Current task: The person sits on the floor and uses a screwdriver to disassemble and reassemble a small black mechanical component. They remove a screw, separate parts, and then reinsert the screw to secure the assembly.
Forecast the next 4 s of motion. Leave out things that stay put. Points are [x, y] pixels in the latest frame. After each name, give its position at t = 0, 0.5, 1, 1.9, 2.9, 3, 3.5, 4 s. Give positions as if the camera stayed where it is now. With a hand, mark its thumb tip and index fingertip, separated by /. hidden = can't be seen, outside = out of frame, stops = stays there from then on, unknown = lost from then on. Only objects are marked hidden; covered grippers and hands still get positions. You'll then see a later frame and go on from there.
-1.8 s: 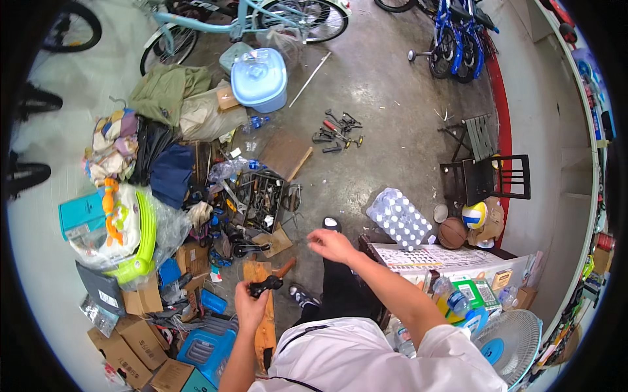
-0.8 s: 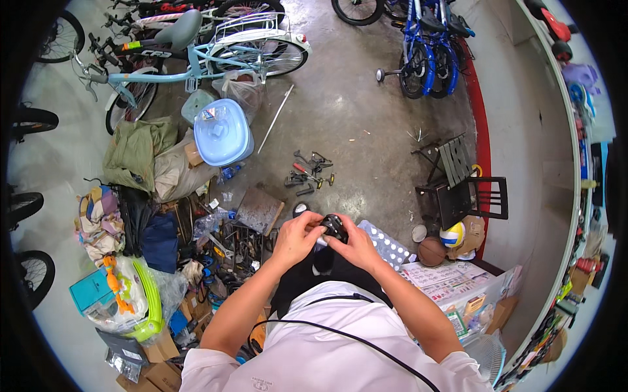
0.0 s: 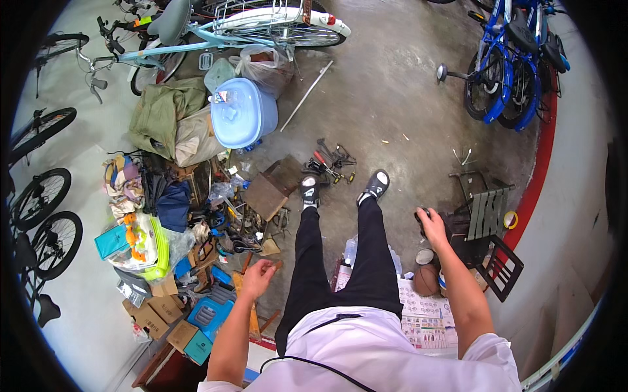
black bicycle stem: [422, 220] [422, 224] [372, 225] [381, 213] [368, 207] [367, 207] [368, 216] [366, 215]
small brown wooden stool: [270, 190] [270, 190] [270, 190] [264, 181] [292, 191] stops
left hand: [273, 268]/[270, 264] [311, 197]/[308, 191] [337, 164]/[335, 160] [275, 186]/[273, 176] [319, 171]/[322, 168] [321, 170]/[323, 166] [329, 163]/[330, 161] [332, 168]/[333, 164]
right hand: [418, 210]/[422, 218] [423, 210]/[418, 215] [388, 226]/[379, 223] [378, 209]/[381, 215] [370, 202]/[373, 206] [370, 204]/[374, 207] [366, 209]/[369, 218] [376, 212]/[370, 207]

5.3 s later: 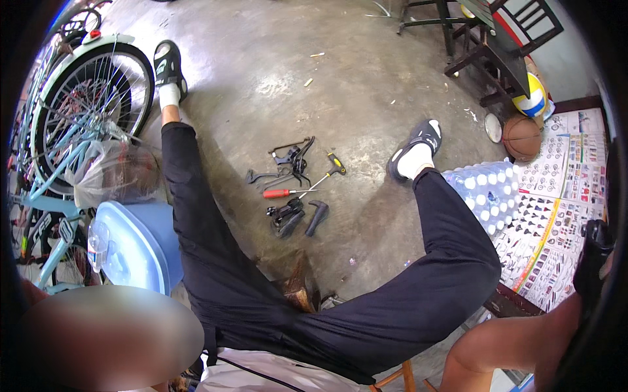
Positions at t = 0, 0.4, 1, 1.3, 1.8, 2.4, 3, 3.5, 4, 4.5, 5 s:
black bicycle stem: hidden hidden [604, 226] [603, 238] hidden [391, 117] [367, 96] [381, 87] [396, 85] [390, 93] [363, 106]
black and yellow T-handle hex key: hidden hidden hidden hidden hidden [322, 100] [285, 84] [301, 84] [324, 81] [323, 110] [321, 57]

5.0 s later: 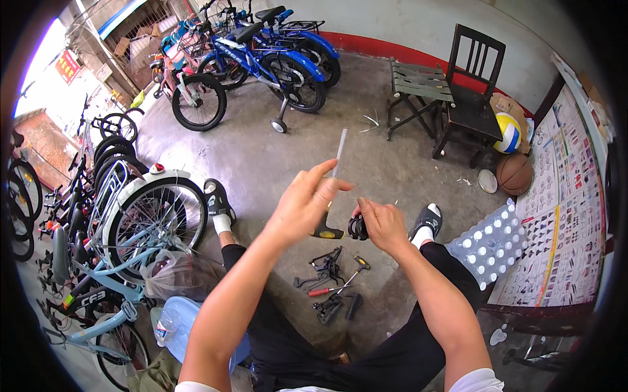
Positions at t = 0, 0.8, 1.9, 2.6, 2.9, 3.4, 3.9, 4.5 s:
black bicycle stem: [358, 227] [371, 213] [339, 205] [348, 221] [344, 225] [344, 226] [347, 226] [358, 225]
black and yellow T-handle hex key: [326, 218] [304, 204] [259, 165] [283, 170] [282, 170] [262, 172] [278, 179] [288, 171]
left hand: [329, 186]/[328, 163] [300, 226]/[309, 235] [290, 180]/[291, 182] [309, 191]/[310, 189] [307, 195]/[309, 192] [293, 193]/[300, 187] [307, 200]/[313, 195] [306, 194]/[298, 162]
right hand: [362, 199]/[359, 213] [382, 183]/[372, 202] [344, 170]/[329, 195] [353, 186]/[339, 211] [349, 190]/[336, 215] [349, 193]/[335, 218] [350, 193]/[338, 217] [355, 186]/[344, 214]

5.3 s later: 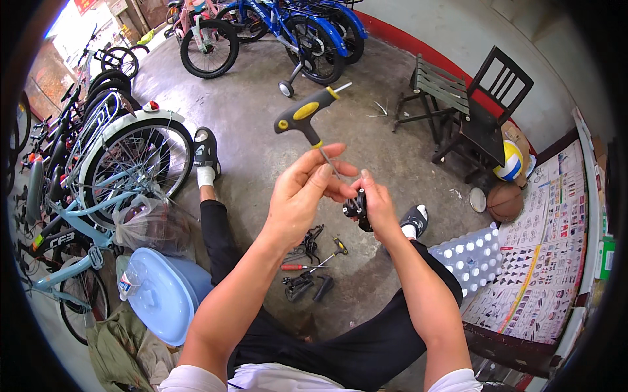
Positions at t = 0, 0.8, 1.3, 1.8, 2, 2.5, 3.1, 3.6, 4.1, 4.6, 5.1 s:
black bicycle stem: [358, 209] [350, 211] [349, 208] [337, 215] [331, 229] [332, 219] [338, 211] [337, 214] [337, 213] [335, 216] [332, 220]
black and yellow T-handle hex key: [311, 133] [291, 156] [286, 166] [275, 159] [277, 149] [258, 157] [259, 171] [268, 173] [258, 178] [263, 179] [260, 186]
left hand: [328, 160]/[336, 152] [319, 176]/[321, 169] [319, 183]/[313, 182] [305, 183]/[295, 187] [302, 181]/[288, 186] [277, 178]/[285, 177] [286, 183]/[293, 181] [298, 186]/[303, 181] [296, 187]/[299, 183] [290, 190]/[299, 184] [295, 194]/[294, 192]
right hand: [367, 169]/[347, 195] [360, 175]/[341, 201] [364, 176]/[342, 201] [338, 203]/[324, 196] [320, 224]/[314, 209] [318, 233]/[322, 203] [322, 226]/[329, 201] [319, 229]/[326, 202] [320, 227]/[327, 201] [318, 229]/[327, 203] [316, 234]/[324, 209]

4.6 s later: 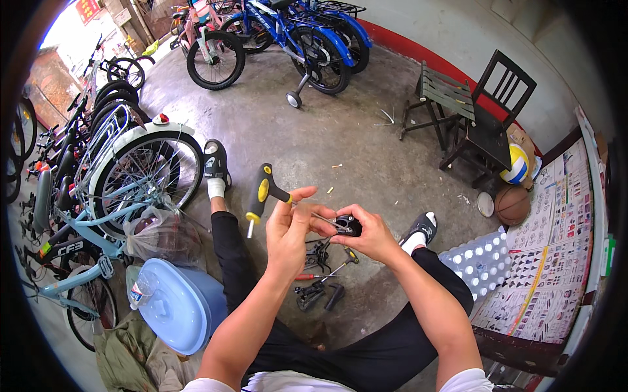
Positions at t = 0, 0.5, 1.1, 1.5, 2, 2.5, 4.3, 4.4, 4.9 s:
black and yellow T-handle hex key: [278, 193] [276, 200] [263, 203] [257, 199] [272, 204] [265, 199] [286, 191] stops
left hand: [305, 203]/[313, 197] [310, 207]/[308, 205] [292, 209]/[298, 203] [288, 205]/[295, 201] [301, 204]/[305, 202] [300, 202]/[306, 190] [308, 197]/[316, 191] stops

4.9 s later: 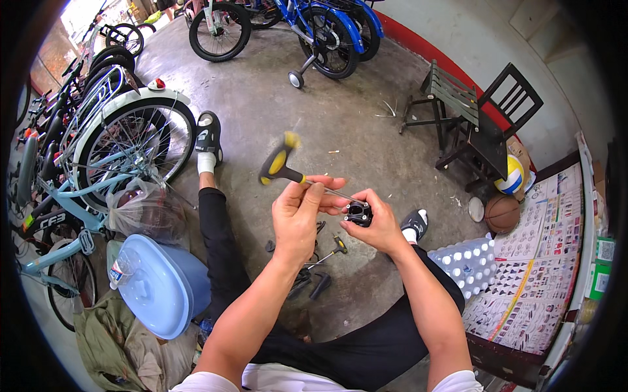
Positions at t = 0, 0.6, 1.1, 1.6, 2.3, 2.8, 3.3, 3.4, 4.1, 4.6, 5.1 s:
black bicycle stem: [359, 214] [354, 220] [363, 245] [355, 255] stops
black and yellow T-handle hex key: [291, 172] [262, 176] [284, 267] [268, 238] [267, 243] [267, 245] [266, 241] [265, 240] [266, 240] stops
left hand: [319, 182]/[325, 176] [300, 184]/[304, 174] [285, 263]/[287, 266] [270, 252]/[272, 254] [268, 259]/[262, 258] [263, 259]/[252, 256] [266, 258]/[257, 256] [266, 260]/[258, 257] [270, 261]/[264, 260] [277, 251]/[267, 251] [273, 247]/[261, 245]
right hand: [341, 224]/[352, 203] [341, 229]/[351, 208] [352, 247]/[361, 237] [347, 255]/[356, 246] [349, 259]/[362, 253] [389, 190]/[386, 189] [494, 232]/[491, 200] [503, 241]/[502, 207] [496, 199]/[487, 169] [362, 274]/[373, 258] [353, 267]/[360, 261]

